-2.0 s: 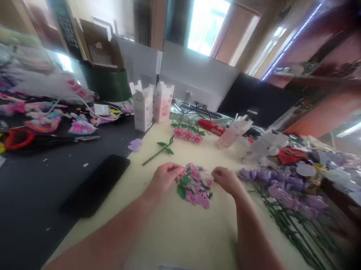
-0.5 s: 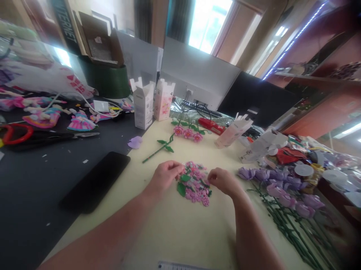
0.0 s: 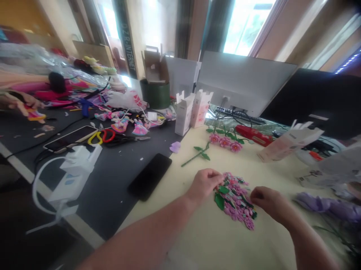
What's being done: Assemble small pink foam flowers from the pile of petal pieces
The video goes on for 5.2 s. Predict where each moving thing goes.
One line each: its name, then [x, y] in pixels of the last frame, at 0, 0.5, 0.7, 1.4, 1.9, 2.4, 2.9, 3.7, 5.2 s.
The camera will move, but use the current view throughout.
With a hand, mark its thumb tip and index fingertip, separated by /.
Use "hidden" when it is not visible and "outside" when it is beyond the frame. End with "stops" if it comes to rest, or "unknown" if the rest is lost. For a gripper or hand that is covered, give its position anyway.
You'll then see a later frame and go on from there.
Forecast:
right hand: [254, 199]/[253, 202] [251, 191]/[253, 193] [253, 188]/[250, 188] [247, 185]/[242, 185] [243, 188]/[239, 188] [242, 186]/[243, 188] [230, 187]/[230, 182] [230, 179]/[230, 181] [229, 178]/[229, 184]

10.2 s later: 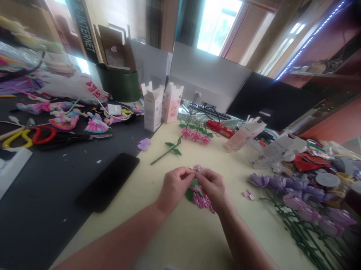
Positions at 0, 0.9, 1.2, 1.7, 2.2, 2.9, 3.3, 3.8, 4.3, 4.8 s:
small pink petal piece: hidden [211, 169] [199, 175] [196, 174] stops
right hand: [195, 174]/[197, 180] [213, 170]/[211, 171] [200, 175]/[200, 180] [197, 175]/[197, 180] [196, 173]/[197, 179] [197, 173]/[198, 179] [197, 173]/[199, 180] [196, 173]/[197, 179] stops

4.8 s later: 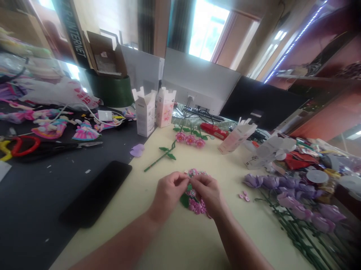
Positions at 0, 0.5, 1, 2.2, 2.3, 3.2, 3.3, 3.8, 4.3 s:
small pink petal piece: hidden hidden hidden hidden hidden hidden hidden [208, 177] [193, 181]
right hand: [190, 178]/[191, 185] [190, 178]/[192, 185] [217, 168]/[215, 168] [211, 177]/[205, 174] [211, 177]/[206, 174] [210, 179]/[206, 181] [211, 179]/[207, 182] [209, 178]/[208, 178] [193, 182]/[195, 182]

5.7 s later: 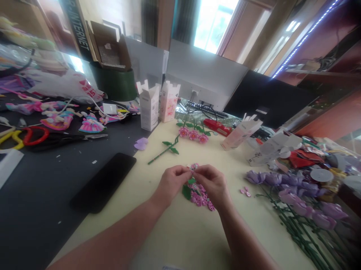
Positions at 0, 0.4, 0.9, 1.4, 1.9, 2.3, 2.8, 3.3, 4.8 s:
right hand: [194, 174]/[195, 174] [193, 174]/[196, 174] [193, 174]/[196, 175] [193, 173]/[194, 173] [192, 174]/[193, 173] [191, 175]/[191, 174] [191, 175]/[192, 175] [194, 175]/[193, 173] [202, 171]/[200, 169]

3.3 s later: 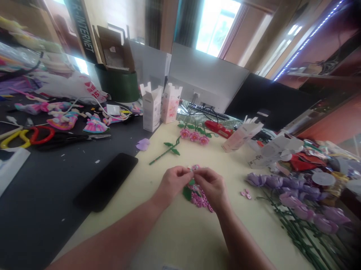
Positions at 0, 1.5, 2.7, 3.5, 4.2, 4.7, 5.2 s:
small pink petal piece: hidden hidden hidden [204, 173] [194, 173] stops
right hand: [194, 175]/[194, 174] [203, 172]/[201, 170] [210, 181]/[208, 182] [206, 175]/[207, 177] [198, 175]/[196, 175] stops

